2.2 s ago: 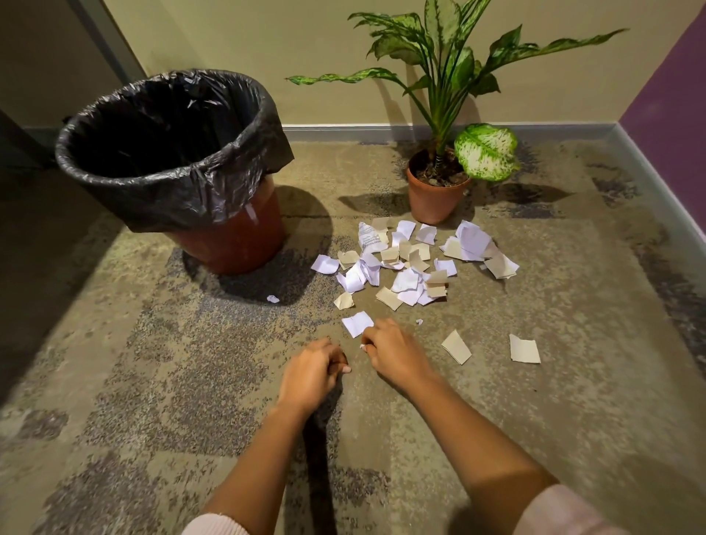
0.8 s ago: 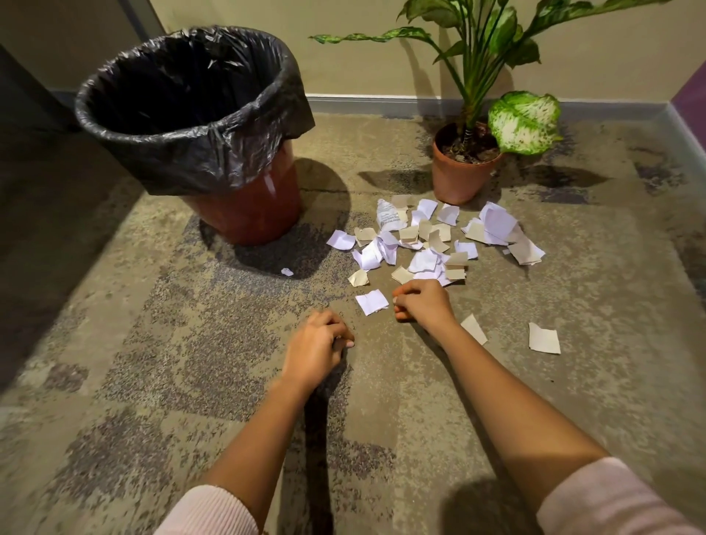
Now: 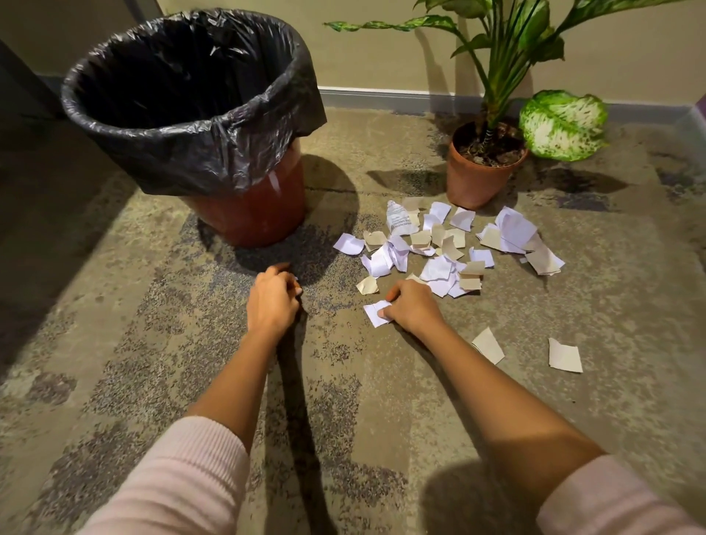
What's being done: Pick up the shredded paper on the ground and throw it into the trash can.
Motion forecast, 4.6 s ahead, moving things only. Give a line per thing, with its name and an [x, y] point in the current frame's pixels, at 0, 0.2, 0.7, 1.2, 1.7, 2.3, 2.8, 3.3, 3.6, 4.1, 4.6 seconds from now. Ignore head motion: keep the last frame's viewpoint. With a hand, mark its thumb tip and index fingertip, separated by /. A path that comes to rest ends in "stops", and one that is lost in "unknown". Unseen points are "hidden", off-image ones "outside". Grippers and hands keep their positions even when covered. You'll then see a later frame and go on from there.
white square paper piece: [377, 313] [380, 317] [373, 266] [282, 4] hidden hidden hidden hidden hidden hidden hidden
tiny white paper scrap: [304, 267] [308, 262] [315, 254] outside hidden hidden hidden hidden hidden hidden hidden
beige paper piece: [489, 345] [489, 345] [489, 345] [489, 345] [489, 345] [489, 345] [484, 344] [478, 334] [457, 317] [421, 350] [421, 350]
large handful of torn paper: [469, 237] [469, 237] [469, 237] [469, 237] [469, 237] [469, 237] [469, 237] [469, 237] [469, 237] [497, 238] [472, 238]
small handful of torn paper: [398, 229] [398, 229] [398, 229] [398, 229] [398, 229] [398, 229] [398, 229] [398, 229] [398, 229] [403, 228] [416, 238]
left hand: [292, 289]/[293, 286] [286, 285]/[290, 283] [314, 249]/[314, 255] outside [168, 43]/[184, 37] [336, 93]/[339, 85] [420, 332]/[389, 284] [396, 322]/[392, 309] [402, 307]/[404, 307] [428, 252]/[394, 188] [435, 256]/[435, 198]
right hand: [381, 315]/[388, 305] [386, 316]/[391, 313] [377, 281]/[386, 275] [283, 33]/[289, 20] [244, 31]/[222, 26] [349, 99]/[344, 90] [490, 353]/[515, 310] [492, 355]/[508, 329] [480, 316]/[478, 315] [494, 259]/[539, 216] [457, 249]/[471, 209]

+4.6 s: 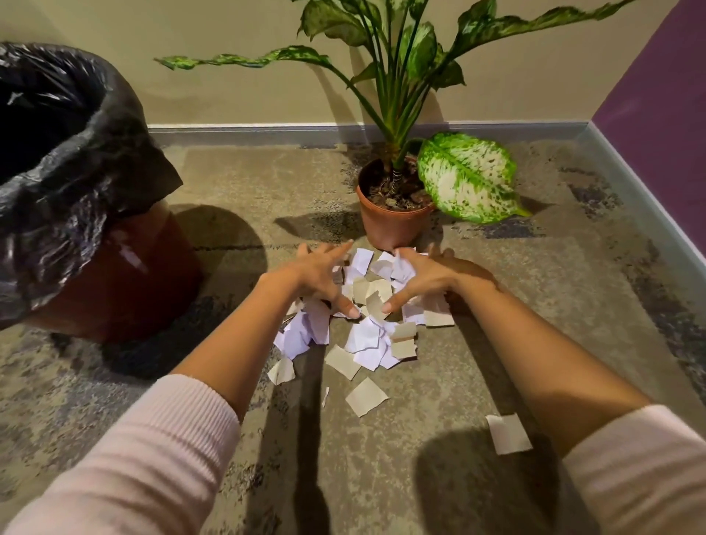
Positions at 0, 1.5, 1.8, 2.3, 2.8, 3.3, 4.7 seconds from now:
large handful of torn paper: [399, 287] [420, 369] [415, 345] [132, 87] outside hidden hidden
small handful of torn paper: [340, 289] [311, 383] [282, 346] outside outside hidden hidden
bunch of white and beige paper scraps: [345, 342] [345, 342] [345, 342] [345, 342] [345, 342] [345, 342] [324, 425]
left hand: [357, 320]/[352, 244] [327, 402]/[329, 402] [291, 362]/[298, 360] outside outside outside [285, 420]/[288, 368]
right hand: [381, 311]/[393, 253] [424, 389]/[420, 394] [419, 357]/[402, 355] [155, 77]/[120, 108] outside outside [315, 394]/[297, 382]

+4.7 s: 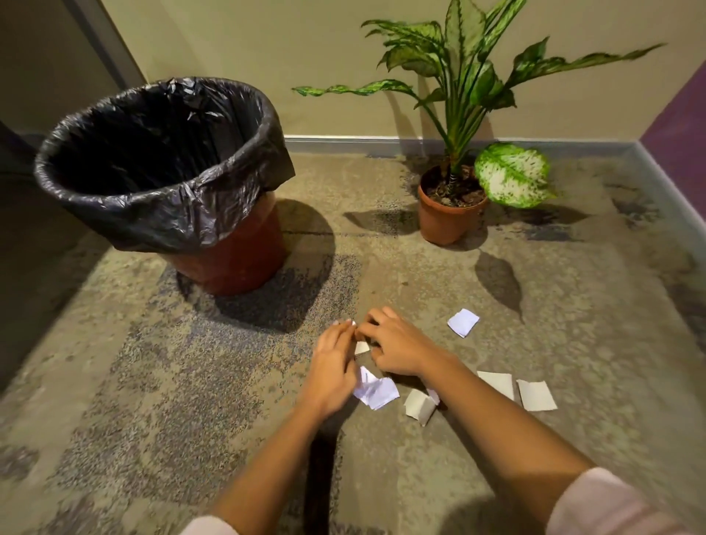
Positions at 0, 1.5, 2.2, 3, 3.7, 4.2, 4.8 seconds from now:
thin paper sliver: hidden hidden hidden [417, 405] [417, 405] [417, 405] [441, 409]
cream square paper piece: [536, 395] [498, 444] [472, 457] stops
bunch of white and beige paper scraps: [374, 381] [443, 396] [423, 384] [267, 127] [183, 187] stops
left hand: [351, 361]/[353, 324] [437, 459]/[418, 348] [409, 391]/[412, 394] [237, 137]/[252, 112] [128, 133]/[123, 92] [258, 124]/[262, 99] [428, 389]/[426, 376]
right hand: [374, 344]/[360, 336] [451, 458]/[466, 358] [444, 401]/[433, 387] [276, 138]/[271, 118] [154, 112]/[144, 74] [284, 139]/[285, 112] [467, 438]/[464, 416]

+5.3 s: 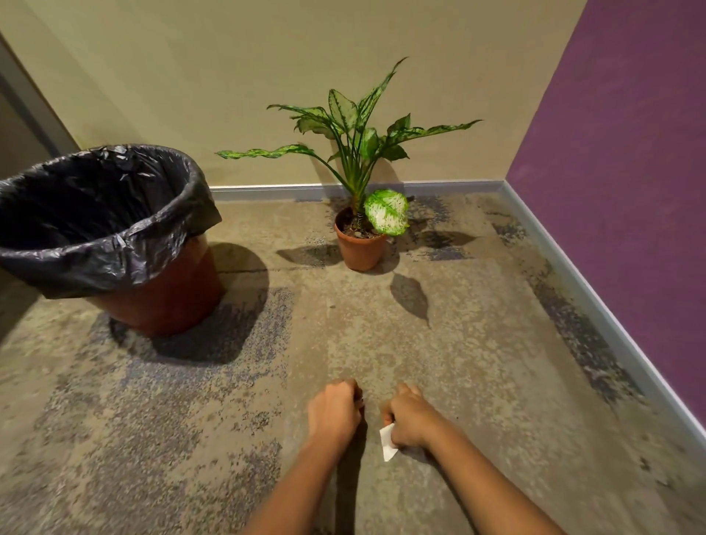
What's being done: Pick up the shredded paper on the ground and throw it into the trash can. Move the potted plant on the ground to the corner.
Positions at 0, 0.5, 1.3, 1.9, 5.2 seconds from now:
potted plant: [362, 235] [362, 235] [362, 235] [362, 235] [473, 213]
thin paper sliver: [330, 373] [304, 344] hidden hidden hidden
cream square paper piece: [389, 441] [358, 367] [120, 226] hidden hidden
left hand: [358, 397]/[355, 394] [308, 338]/[305, 343] [76, 197]/[91, 184] [273, 235]/[269, 240] [446, 176]/[451, 193]
right hand: [395, 440]/[388, 431] [364, 375]/[352, 363] [132, 168]/[111, 137] [312, 255]/[302, 250] [505, 218]/[498, 225]

